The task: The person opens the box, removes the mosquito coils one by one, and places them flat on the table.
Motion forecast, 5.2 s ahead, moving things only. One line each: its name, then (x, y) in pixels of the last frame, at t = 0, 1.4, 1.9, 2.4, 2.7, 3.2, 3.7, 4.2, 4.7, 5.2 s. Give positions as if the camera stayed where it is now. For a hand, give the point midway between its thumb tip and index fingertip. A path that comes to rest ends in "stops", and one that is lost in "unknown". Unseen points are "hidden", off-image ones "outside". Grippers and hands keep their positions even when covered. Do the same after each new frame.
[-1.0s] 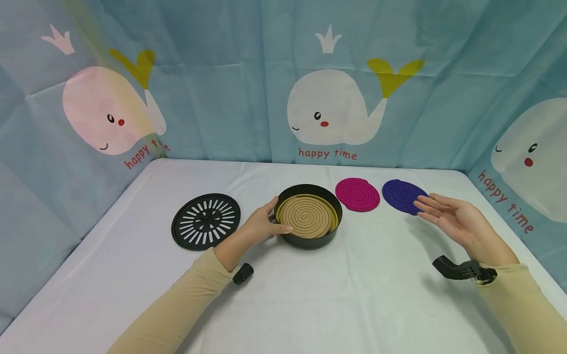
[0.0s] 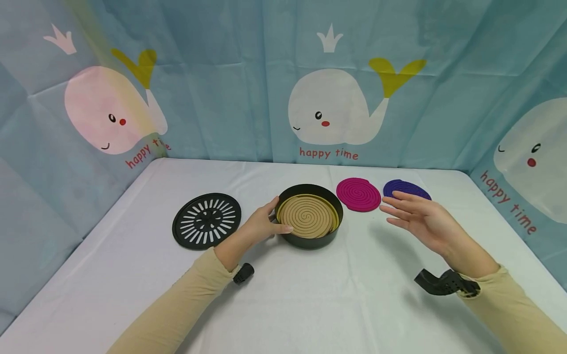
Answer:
right hand: (393, 196) (335, 195) (326, 194) (323, 196) (322, 196) (320, 195) (319, 193) (318, 190) (319, 187) (309, 199)

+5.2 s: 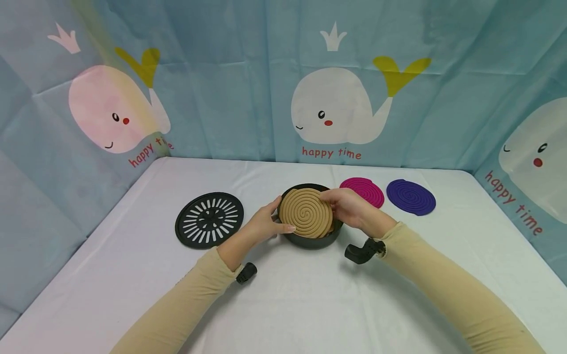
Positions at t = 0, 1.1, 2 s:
tan spiral mosquito coil: (306, 212) (317, 205) (360, 199)
right hand: (312, 198) (324, 200) (366, 195)

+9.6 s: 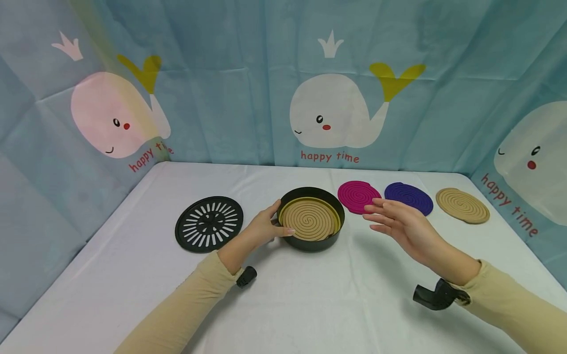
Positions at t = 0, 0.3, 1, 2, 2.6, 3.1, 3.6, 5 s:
tan spiral mosquito coil: (308, 220) (308, 220) (308, 220) (308, 220) (307, 217) (309, 216) (310, 216) (361, 199)
right hand: (372, 203) (354, 198) (328, 187) (314, 187) (316, 184) (305, 199) (305, 204) (369, 183)

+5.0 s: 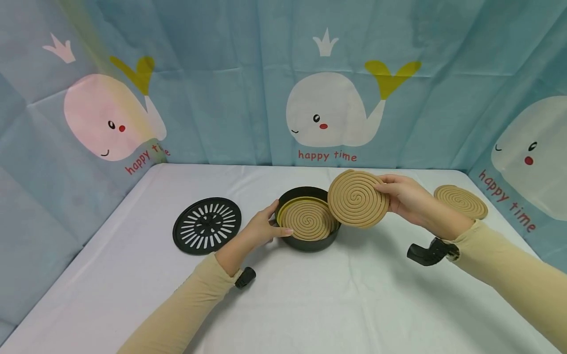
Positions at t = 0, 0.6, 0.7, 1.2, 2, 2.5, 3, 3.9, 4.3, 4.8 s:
tan spiral mosquito coil: (359, 199) (384, 205) (388, 205) (387, 224) (377, 244) stops
right hand: (366, 182) (395, 187) (398, 187) (397, 205) (386, 227) (389, 226) (395, 223) (370, 199) (346, 198) (325, 195)

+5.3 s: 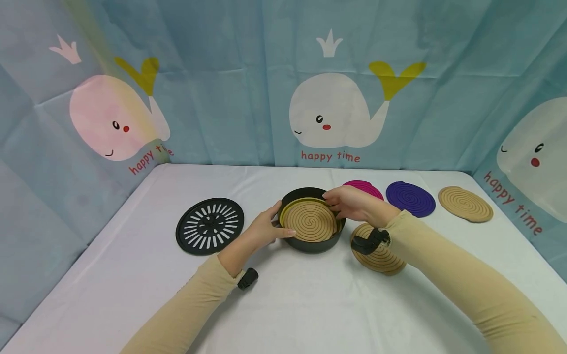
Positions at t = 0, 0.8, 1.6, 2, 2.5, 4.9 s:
tan spiral mosquito coil: (312, 222) (309, 219) (309, 217) (320, 210) (354, 203) (442, 245)
right hand: (320, 197) (316, 194) (307, 207) (322, 198) (358, 190) (446, 236)

